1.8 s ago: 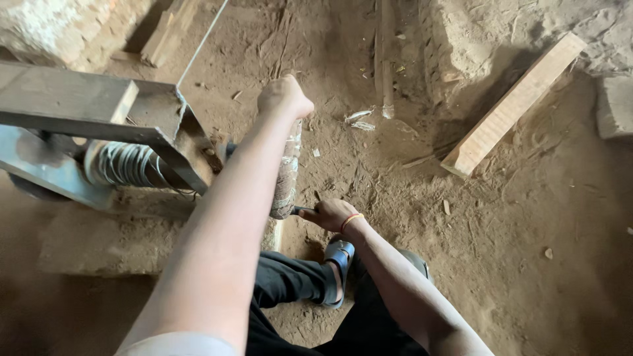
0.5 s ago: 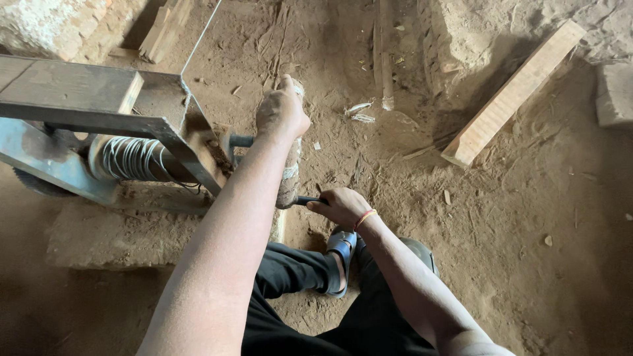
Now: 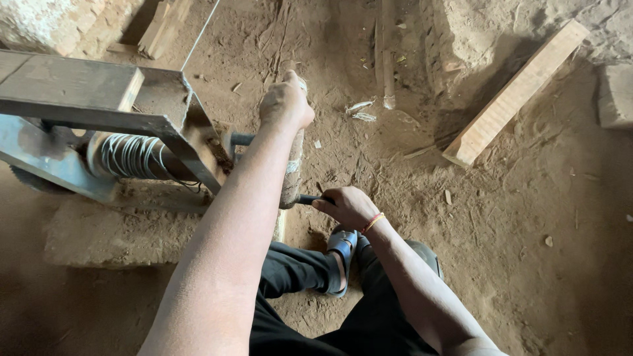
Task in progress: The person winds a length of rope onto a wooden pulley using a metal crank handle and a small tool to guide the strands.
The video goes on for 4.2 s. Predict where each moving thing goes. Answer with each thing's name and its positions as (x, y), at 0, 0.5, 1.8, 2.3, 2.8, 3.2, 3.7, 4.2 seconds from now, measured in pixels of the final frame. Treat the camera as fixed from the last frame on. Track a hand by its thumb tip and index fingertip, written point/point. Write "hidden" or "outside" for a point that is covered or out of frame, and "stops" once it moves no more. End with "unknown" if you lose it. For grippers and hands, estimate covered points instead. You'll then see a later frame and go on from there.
left hand: (300, 113)/(285, 80) (303, 105)/(292, 82) (306, 100)/(299, 89) (310, 99)/(305, 95) (312, 104)/(305, 106) (313, 100)/(306, 104) (314, 97)/(305, 95) (305, 131)/(293, 80)
right hand: (313, 204)/(329, 206) (321, 197)/(325, 195) (289, 219)/(288, 180) (285, 197)/(287, 176) (283, 183)/(282, 179) (289, 186)/(289, 176) (288, 194)/(281, 189) (282, 192)/(278, 191)

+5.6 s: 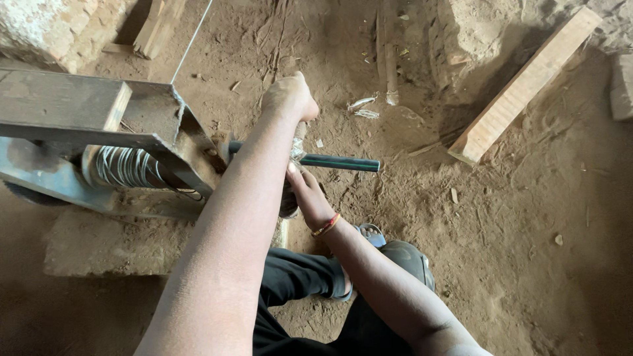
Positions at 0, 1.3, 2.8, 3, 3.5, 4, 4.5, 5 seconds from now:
left hand: (302, 110)/(293, 85) (311, 106)/(303, 104) (311, 108)/(305, 113) (310, 106)/(302, 111) (312, 107)/(303, 110) (310, 115)/(304, 118) (336, 94)/(311, 83) (306, 123)/(296, 108)
right hand: (290, 167)/(281, 168) (288, 180)/(285, 179) (284, 210)/(283, 183) (281, 206)/(279, 190) (283, 195)/(278, 192) (280, 193)/(284, 200) (275, 194)/(271, 197) (283, 180)/(276, 195)

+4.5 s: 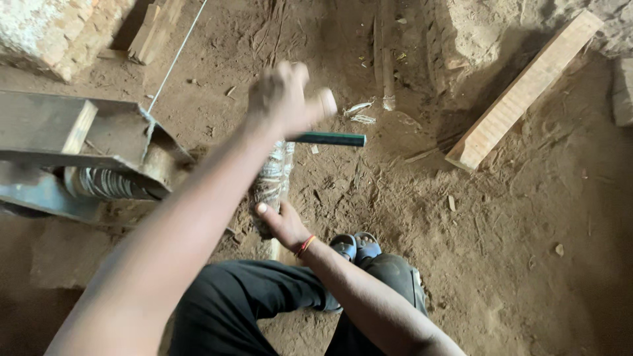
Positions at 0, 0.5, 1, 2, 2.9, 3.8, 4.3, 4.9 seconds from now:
left hand: (319, 103)/(294, 91) (289, 132)/(279, 117) (295, 117)/(285, 104) (296, 112)/(289, 109) (243, 173)/(234, 155) (250, 201)/(271, 191) (273, 226)/(280, 200) (276, 214)/(280, 216)
right hand: (259, 206)/(257, 207) (269, 190)/(263, 205) (274, 179)/(260, 180) (320, 87)/(329, 98) (317, 76)/(332, 93) stops

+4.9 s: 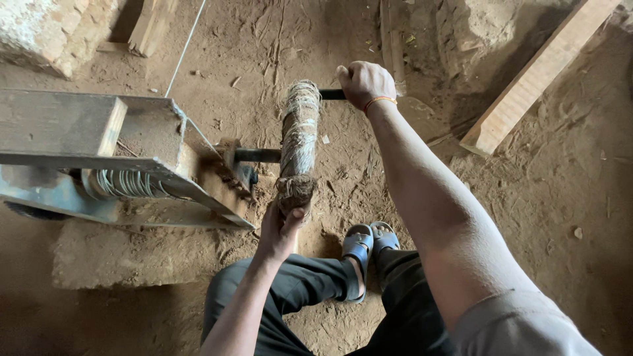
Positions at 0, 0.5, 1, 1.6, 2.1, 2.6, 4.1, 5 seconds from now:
left hand: (299, 211)/(300, 212) (290, 225)/(279, 182) (288, 223)/(292, 187) (285, 209)/(300, 195) (292, 230)/(295, 187) (287, 210)/(301, 191) (317, 174)/(274, 135) (319, 136)/(279, 96)
right hand: (340, 67)/(349, 79) (339, 68)/(350, 82) (338, 69)/(349, 82) (334, 78)/(342, 86) (328, 103)/(343, 98) (325, 105)/(338, 104) (324, 117)/(336, 119) (324, 137)/(335, 136)

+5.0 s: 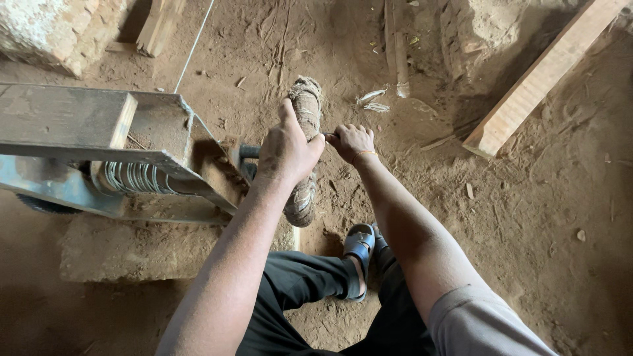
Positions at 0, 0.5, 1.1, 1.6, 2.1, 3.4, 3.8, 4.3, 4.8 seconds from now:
left hand: (318, 135)/(280, 97) (317, 128)/(279, 92) (316, 118)/(286, 91) (315, 112)/(287, 88) (314, 107)/(296, 97) (305, 156)/(275, 109) (300, 142)/(275, 93) (296, 128)/(277, 85) (299, 114)/(286, 89)
right hand: (326, 137)/(337, 136) (325, 144)/(335, 144) (325, 151)/(336, 147) (325, 154)/(334, 152) (324, 163)/(333, 160) (321, 176)/(330, 172) (321, 183)/(328, 178) (318, 193)/(327, 188) (317, 201)/(326, 197)

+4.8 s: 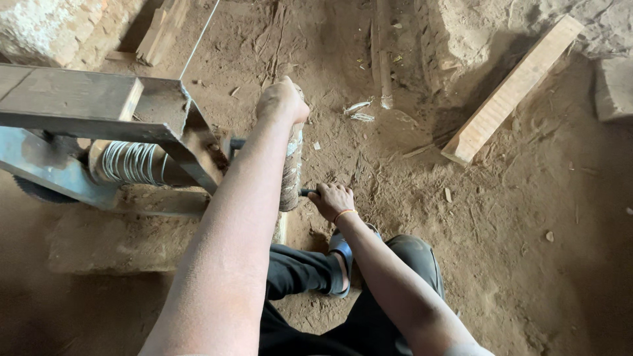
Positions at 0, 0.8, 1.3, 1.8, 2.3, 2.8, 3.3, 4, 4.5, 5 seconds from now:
left hand: (295, 111)/(284, 89) (298, 108)/(291, 103) (301, 98)/(290, 87) (300, 137)/(280, 94) (298, 130)/(282, 84) (300, 119)/(285, 79) (296, 105)/(287, 73) (296, 104)/(292, 98) (298, 104)/(293, 104) (302, 97)/(298, 101)
right hand: (310, 195)/(318, 193) (307, 198)/(321, 202) (304, 199)/(320, 204) (305, 198)/(319, 203) (308, 201)/(323, 206) (309, 203)/(326, 207) (308, 203)/(328, 206) (311, 199)/(323, 200) (307, 190)/(318, 173) (270, 150)/(306, 104)

